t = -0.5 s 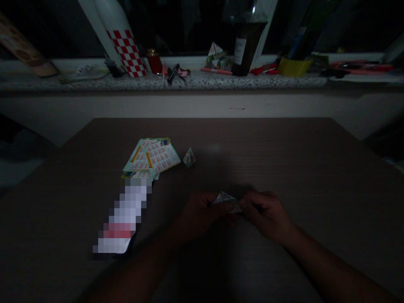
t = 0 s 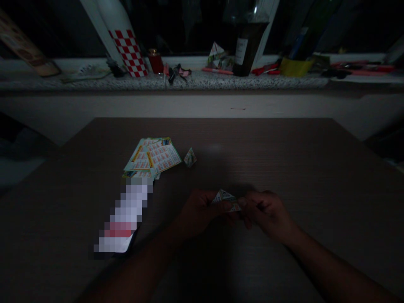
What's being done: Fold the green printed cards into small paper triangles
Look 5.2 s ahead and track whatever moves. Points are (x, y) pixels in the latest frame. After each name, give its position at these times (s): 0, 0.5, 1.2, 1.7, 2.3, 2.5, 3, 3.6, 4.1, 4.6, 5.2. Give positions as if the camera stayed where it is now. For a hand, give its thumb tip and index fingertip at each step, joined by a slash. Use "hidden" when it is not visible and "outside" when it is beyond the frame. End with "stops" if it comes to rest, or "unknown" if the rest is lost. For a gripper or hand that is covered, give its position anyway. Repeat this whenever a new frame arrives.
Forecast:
folded green printed card: (227, 199) (227, 200) (226, 198) (226, 194) (229, 180) (227, 181) (223, 179) (224, 181) (225, 182) (225, 185) (230, 186)
left hand: (236, 205)/(236, 214) (236, 206)/(237, 214) (232, 201)/(234, 206) (230, 198)/(232, 197) (213, 189)/(213, 184) (213, 187)/(212, 183) (210, 183)/(208, 180) (211, 186)/(208, 183) (212, 186)/(210, 185) (218, 190)/(217, 189) (228, 199)/(227, 193)
right hand: (239, 201)/(247, 222) (240, 201)/(247, 222) (250, 189)/(246, 213) (243, 194)/(248, 211) (248, 183)/(250, 200) (245, 183)/(246, 198) (241, 189)/(240, 191) (239, 192)/(240, 192) (239, 193)/(240, 193) (239, 193)/(240, 196) (236, 197)/(237, 202)

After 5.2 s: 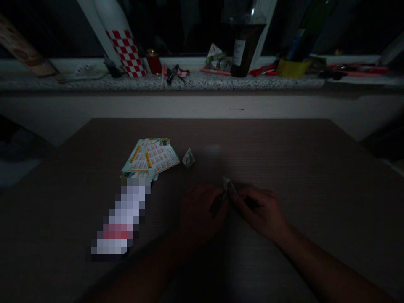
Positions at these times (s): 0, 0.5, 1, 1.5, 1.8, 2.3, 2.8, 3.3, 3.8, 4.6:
folded green printed card: (228, 187) (232, 191) (232, 203) (228, 214) (228, 224) (228, 228) (226, 212) (229, 214) (226, 217) (234, 217)
left hand: (226, 200)/(225, 193) (233, 210)/(233, 200) (227, 203)/(226, 205) (227, 205)/(224, 212) (231, 214)/(228, 219) (235, 224)/(230, 224) (226, 203)/(224, 208) (228, 205)/(227, 210) (228, 202)/(222, 209) (224, 201)/(221, 207)
right hand: (235, 197)/(235, 203) (233, 201)/(236, 211) (240, 199)/(240, 190) (237, 217)/(236, 205) (238, 227)/(237, 217) (238, 232)/(238, 225) (232, 214)/(231, 208) (230, 208)/(238, 214) (232, 209)/(234, 214) (238, 198)/(235, 195)

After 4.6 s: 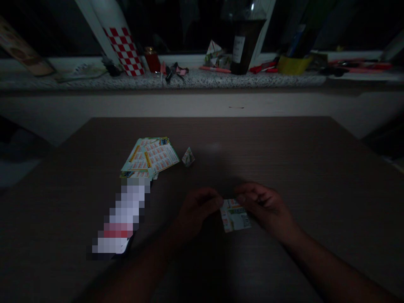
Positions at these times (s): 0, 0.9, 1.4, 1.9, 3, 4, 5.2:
folded green printed card: (234, 215) (236, 219) (235, 216) (233, 207) (229, 205) (231, 209) (230, 211)
left hand: (224, 200)/(221, 206) (231, 213)/(229, 214) (229, 208)/(226, 209) (229, 207)/(230, 206) (230, 208)/(223, 212) (230, 207)/(231, 203) (227, 201)/(229, 203)
right hand: (238, 197)/(235, 194) (235, 210)/(234, 211) (237, 208)/(234, 205) (237, 205)/(234, 202) (234, 203)/(233, 193) (232, 207)/(231, 213) (232, 207)/(230, 210)

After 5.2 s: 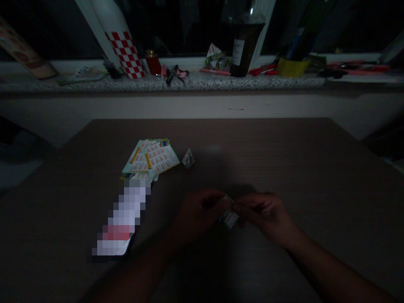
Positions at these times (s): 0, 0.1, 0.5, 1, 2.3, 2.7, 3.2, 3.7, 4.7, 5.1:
folded green printed card: (230, 213) (230, 208) (228, 199) (224, 190) (227, 198) (227, 204) (228, 213) (222, 193) (223, 206) (220, 207)
left hand: (227, 203)/(229, 205) (227, 202)/(229, 208) (226, 200)/(224, 206) (226, 199)/(222, 194) (226, 199)/(222, 201) (227, 200)/(224, 207) (228, 207)/(222, 211) (220, 196)/(218, 201) (223, 198)/(224, 200) (219, 193)/(223, 198)
right hand: (232, 209)/(230, 211) (232, 205)/(231, 208) (230, 202)/(230, 204) (224, 201)/(228, 199) (230, 203)/(227, 196) (229, 205)/(227, 202) (227, 202)/(225, 202) (227, 194)/(226, 192) (226, 202)/(224, 206) (225, 202)/(221, 202)

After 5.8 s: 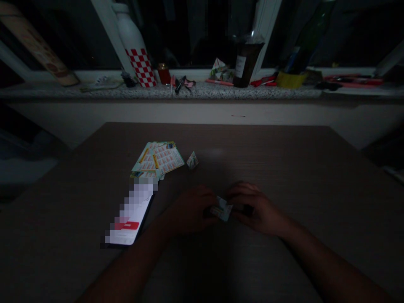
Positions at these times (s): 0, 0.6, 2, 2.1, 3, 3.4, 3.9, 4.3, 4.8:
folded green printed card: (222, 209) (221, 203) (221, 201) (221, 201) (221, 201) (222, 201) (222, 200) (224, 200) (229, 198)
left hand: (218, 220)/(220, 209) (216, 210)/(216, 206) (212, 197)/(212, 197) (212, 198)/(212, 197) (214, 195)/(212, 195) (215, 195)/(213, 194) (214, 196)/(212, 195) (214, 196)/(212, 196) (221, 196)/(220, 198)
right hand: (234, 213)/(226, 206) (231, 210)/(226, 205) (230, 199)/(230, 202) (230, 198)/(231, 202) (230, 197)/(231, 202) (224, 197)/(231, 202) (228, 196)/(232, 200) (235, 198)/(230, 192) (230, 196)/(227, 193)

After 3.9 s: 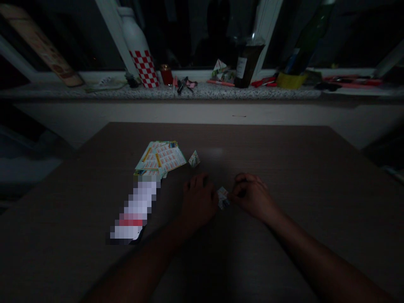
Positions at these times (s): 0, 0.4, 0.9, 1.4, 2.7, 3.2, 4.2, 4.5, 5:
folded green printed card: (223, 198) (225, 198) (230, 195) (235, 195) (235, 200) (234, 202) (228, 195) (228, 197) (236, 206)
left hand: (215, 193)/(214, 193) (215, 193)/(214, 194) (222, 193)/(221, 196) (228, 197)/(223, 191) (229, 199)/(229, 209) (228, 199)/(226, 211) (220, 191)/(219, 201) (223, 193)/(222, 203) (230, 200)/(227, 209)
right hand: (229, 194)/(233, 198) (236, 195)/(231, 190) (231, 193)/(228, 191) (233, 197)/(229, 202) (232, 200)/(230, 206) (231, 202)/(228, 208) (242, 194)/(241, 209) (239, 196)/(242, 212) (236, 207)/(231, 189)

